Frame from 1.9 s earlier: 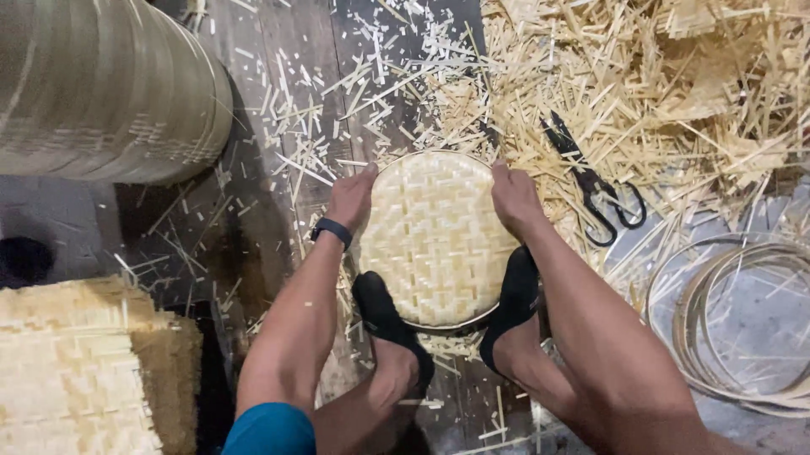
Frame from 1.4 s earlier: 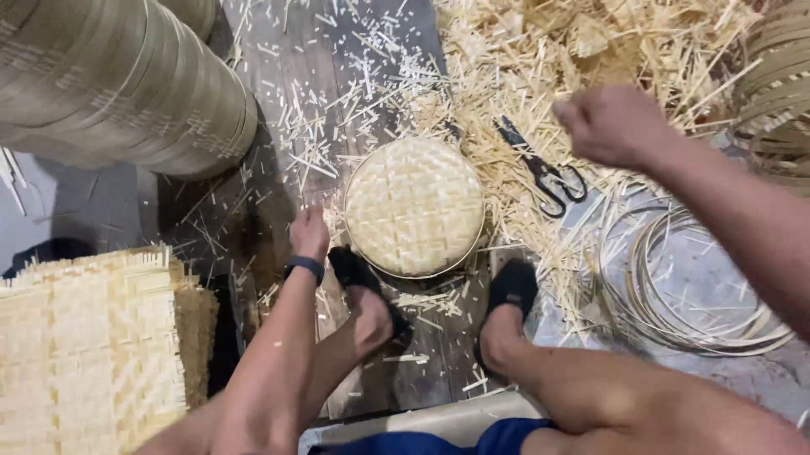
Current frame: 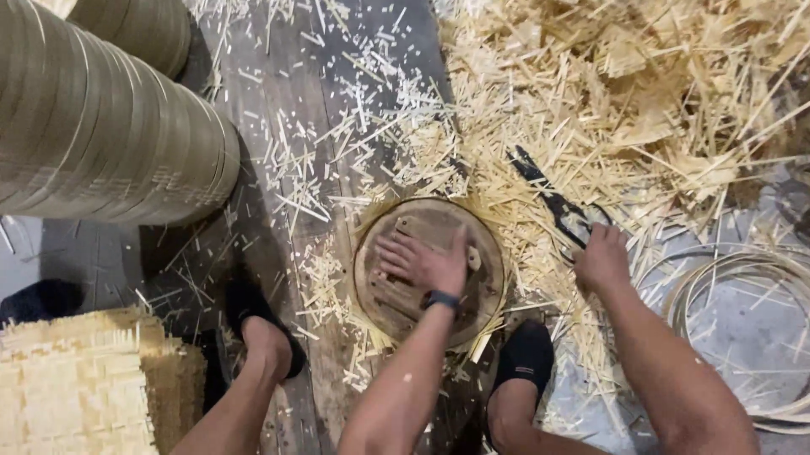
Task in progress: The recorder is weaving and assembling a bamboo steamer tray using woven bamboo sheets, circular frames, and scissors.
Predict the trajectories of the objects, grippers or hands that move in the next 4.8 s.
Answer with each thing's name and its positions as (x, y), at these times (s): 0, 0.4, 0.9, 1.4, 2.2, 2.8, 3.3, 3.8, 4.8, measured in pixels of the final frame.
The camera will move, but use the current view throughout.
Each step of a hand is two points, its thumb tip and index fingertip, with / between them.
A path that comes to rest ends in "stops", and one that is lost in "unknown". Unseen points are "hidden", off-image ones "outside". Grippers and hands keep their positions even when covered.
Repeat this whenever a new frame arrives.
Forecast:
black scissors: (557, 206) (555, 232) (501, 224) (514, 223) (496, 213) (509, 218) (508, 216) (529, 201) (498, 213)
round woven bamboo tray: (430, 273) (420, 264) (421, 267) (421, 267) (417, 269) (412, 263) stops
round wooden mold: (430, 272) (419, 264) (420, 268) (420, 267) (417, 269) (413, 263) (416, 263) (413, 262) (410, 267)
left hand: (462, 227)/(386, 232) (470, 261)/(423, 220) (470, 272)/(428, 221) (465, 284)/(438, 226) (443, 315)/(455, 253) (461, 297)/(429, 247) (445, 318)/(436, 259) (441, 306)/(427, 261) (443, 309)/(434, 238)
right hand: (575, 252)/(599, 225) (549, 267)/(575, 268) (527, 239)/(553, 236) (539, 234)/(561, 237) (525, 229)/(541, 233) (538, 236)/(554, 243) (538, 227)/(557, 235) (556, 233)/(572, 236) (526, 237)/(543, 235)

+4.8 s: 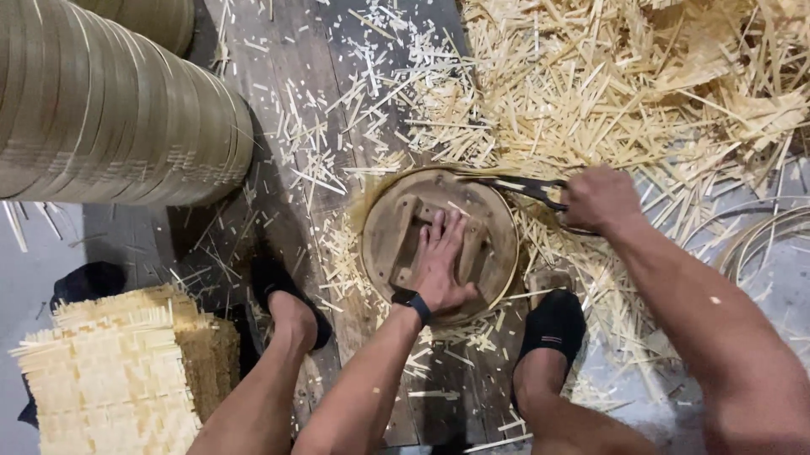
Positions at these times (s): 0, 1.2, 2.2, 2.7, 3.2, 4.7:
black scissors: (532, 187) (536, 189) (552, 173) (520, 186) (581, 216) (613, 193)
round woven bamboo tray: (438, 245) (439, 245) (437, 255) (442, 259) (448, 263) (446, 265)
round wooden mold: (438, 245) (439, 245) (437, 255) (442, 259) (448, 263) (446, 265)
left hand: (472, 288)/(463, 215) (484, 285)/(451, 225) (433, 303)/(456, 256) (425, 319)/(462, 271) (488, 278)/(468, 260) (379, 238)/(372, 243)
right hand: (562, 212)/(582, 209) (568, 203)/(592, 202) (575, 195)/(612, 204) (557, 191)/(579, 193) (582, 248)/(627, 244) (515, 280)/(521, 276)

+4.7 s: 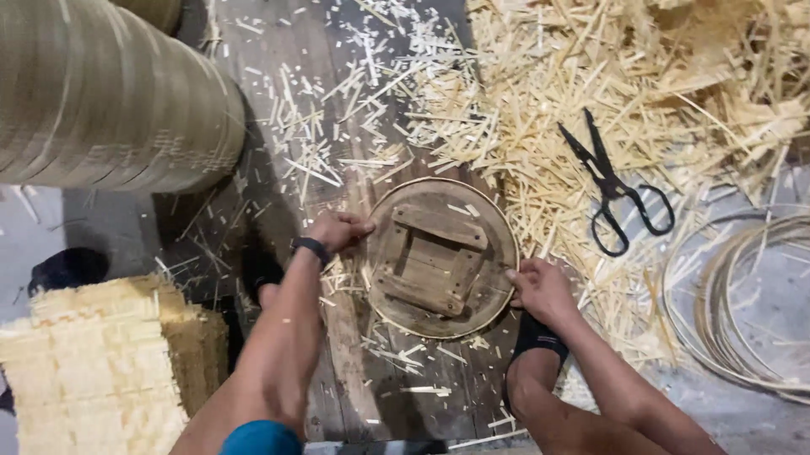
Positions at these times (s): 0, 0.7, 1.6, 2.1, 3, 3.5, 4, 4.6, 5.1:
round woven bamboo tray: (440, 258) (443, 234) (406, 180) (397, 214) (304, 27) outside outside outside hidden
round wooden mold: (440, 258) (443, 234) (499, 243) (495, 250) (447, 230) (452, 228) (452, 226) (444, 229) (444, 230)
square woven bamboo sheet: (89, 383) (89, 383) (89, 383) (89, 383) (89, 383) (89, 383) (89, 383) (116, 390) (136, 375)
left hand: (374, 229)/(367, 235) (408, 303)/(399, 302) (364, 228)/(357, 222) (297, 166)/(307, 189) (229, 173)/(243, 148) outside outside (57, 369)/(61, 371) (65, 275)/(51, 295)
right hand: (509, 274)/(516, 270) (513, 264)/(518, 270) (552, 244)/(516, 233) (519, 253)/(498, 246) (516, 284)/(514, 281) (517, 283)/(517, 280) (514, 282)/(518, 277) (509, 284)/(510, 281) (514, 285)/(511, 286)

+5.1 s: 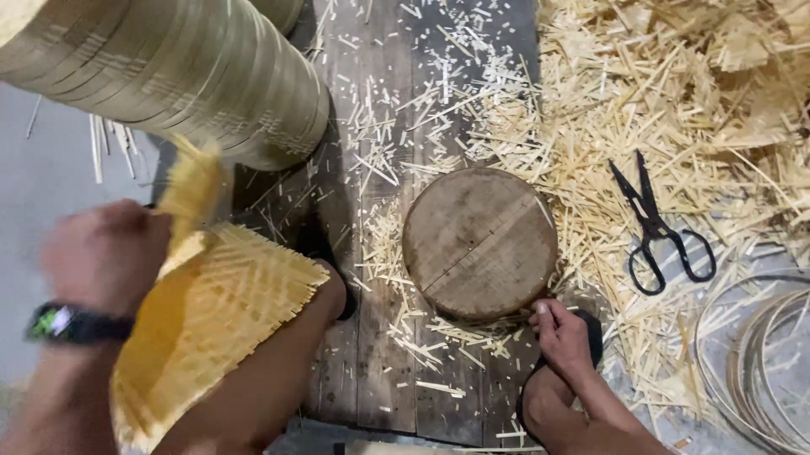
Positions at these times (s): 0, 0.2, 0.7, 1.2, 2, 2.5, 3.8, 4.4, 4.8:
square woven bamboo sheet: (209, 310) (318, 185) (469, 244) (469, 242) (464, 245) (465, 244) (439, 266) stops
square woven bamboo sheet: hidden (145, 320) (247, 290) stops
thin bamboo hoop: hidden hidden hidden hidden hidden outside (485, 200) (472, 191) (478, 230)
left hand: (162, 213)/(146, 228) (327, 323)/(337, 302) (409, 246)/(371, 227) (408, 247)/(386, 242) (400, 246)/(382, 235) (400, 246)/(371, 226) (354, 145)/(365, 167) (347, 137)/(358, 164) (403, 230)/(394, 201)
right hand: (540, 306)/(536, 307) (564, 284)/(547, 286) (549, 259)/(556, 261) (463, 290)/(467, 250) (486, 288)/(492, 250) (730, 415)/(737, 414) (593, 139)/(580, 118) (615, 177)/(605, 147) (559, 225)/(568, 225)

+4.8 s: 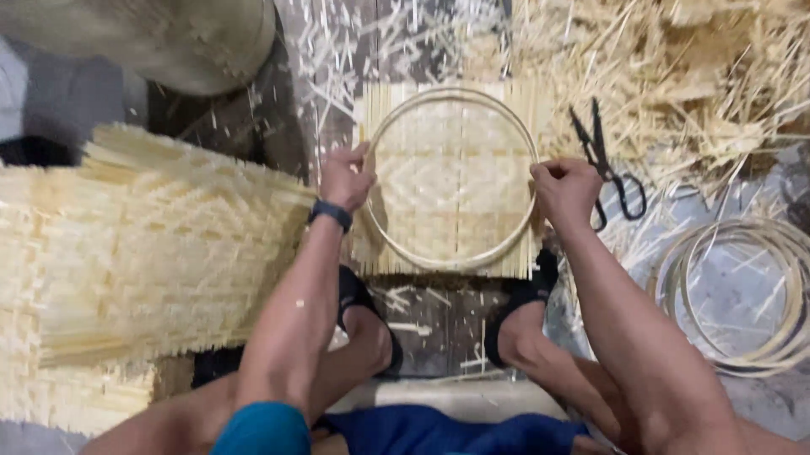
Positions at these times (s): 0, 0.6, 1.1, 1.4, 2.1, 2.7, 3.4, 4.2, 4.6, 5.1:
square woven bamboo sheet: (449, 179) (449, 179) (449, 179) (449, 179) (475, 183) (445, 207) (432, 195) (435, 179) (444, 212) (438, 219)
thin bamboo hoop: (451, 178) (445, 182) (448, 195) (448, 193) (466, 211) (443, 217) (432, 196) (436, 172) (444, 212) (438, 219)
left hand: (375, 177)/(364, 146) (366, 178)/(361, 169) (370, 188)/(363, 177) (367, 185)/(362, 181) (460, 123)/(460, 116) (440, 126)/(429, 142) (363, 138)/(364, 139) (323, 166)/(339, 155) (386, 191)/(371, 180) (430, 157)/(424, 137)
right hand: (537, 167)/(543, 168) (524, 183)/(531, 179) (528, 191)/(536, 188) (529, 194)/(536, 189) (442, 228)/(442, 207) (517, 139)/(513, 165) (639, 93)/(632, 129) (556, 169)/(522, 190) (539, 205)/(523, 210) (582, 229)/(616, 210)

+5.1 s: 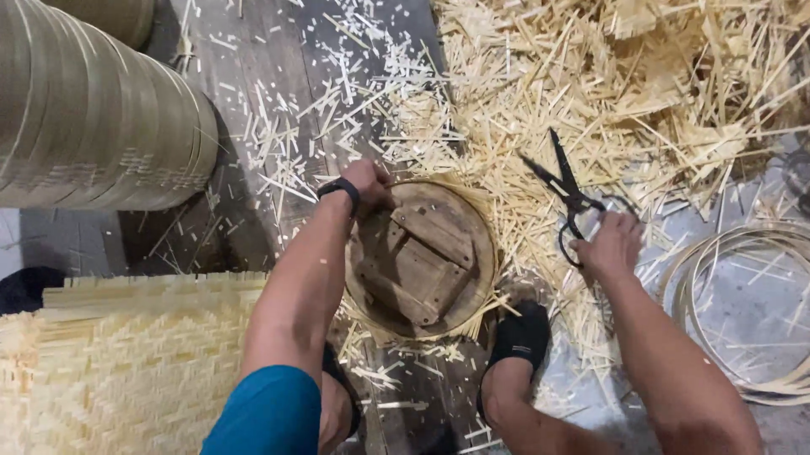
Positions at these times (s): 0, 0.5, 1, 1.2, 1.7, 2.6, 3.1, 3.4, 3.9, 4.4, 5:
black scissors: (576, 200) (589, 247) (506, 260) (511, 245) (502, 232) (507, 225) (509, 214) (517, 211) (488, 213) (489, 217) (502, 222)
round wooden mold: (420, 259) (421, 270) (410, 268) (409, 268) (418, 266) (418, 265) (418, 259) (410, 263) (402, 266) stops
square woven bamboo sheet: (420, 259) (420, 269) (411, 265) (409, 265) (417, 264) (416, 263) (417, 258) (408, 262) (401, 265) stops
thin bamboo hoop: (420, 259) (420, 269) (411, 265) (409, 265) (417, 264) (416, 263) (417, 258) (408, 262) (401, 265) stops
left hand: (393, 205)/(386, 183) (409, 217)/(360, 195) (454, 239)/(385, 224) (455, 242)/(383, 225) (467, 259)/(402, 220) (452, 305)/(439, 229) (461, 295)/(447, 240) (447, 306)/(438, 246) (440, 304)/(411, 245) (424, 318)/(421, 258) (438, 304)/(411, 241)
right hand: (572, 247)/(608, 221) (574, 274)/(593, 273) (523, 292)/(547, 294) (525, 270)/(551, 266) (512, 254)/(541, 244) (507, 247)/(550, 242) (528, 241)/(553, 225) (548, 241)/(561, 235) (513, 237)/(534, 237) (520, 236)/(537, 235) (535, 244)/(555, 240)

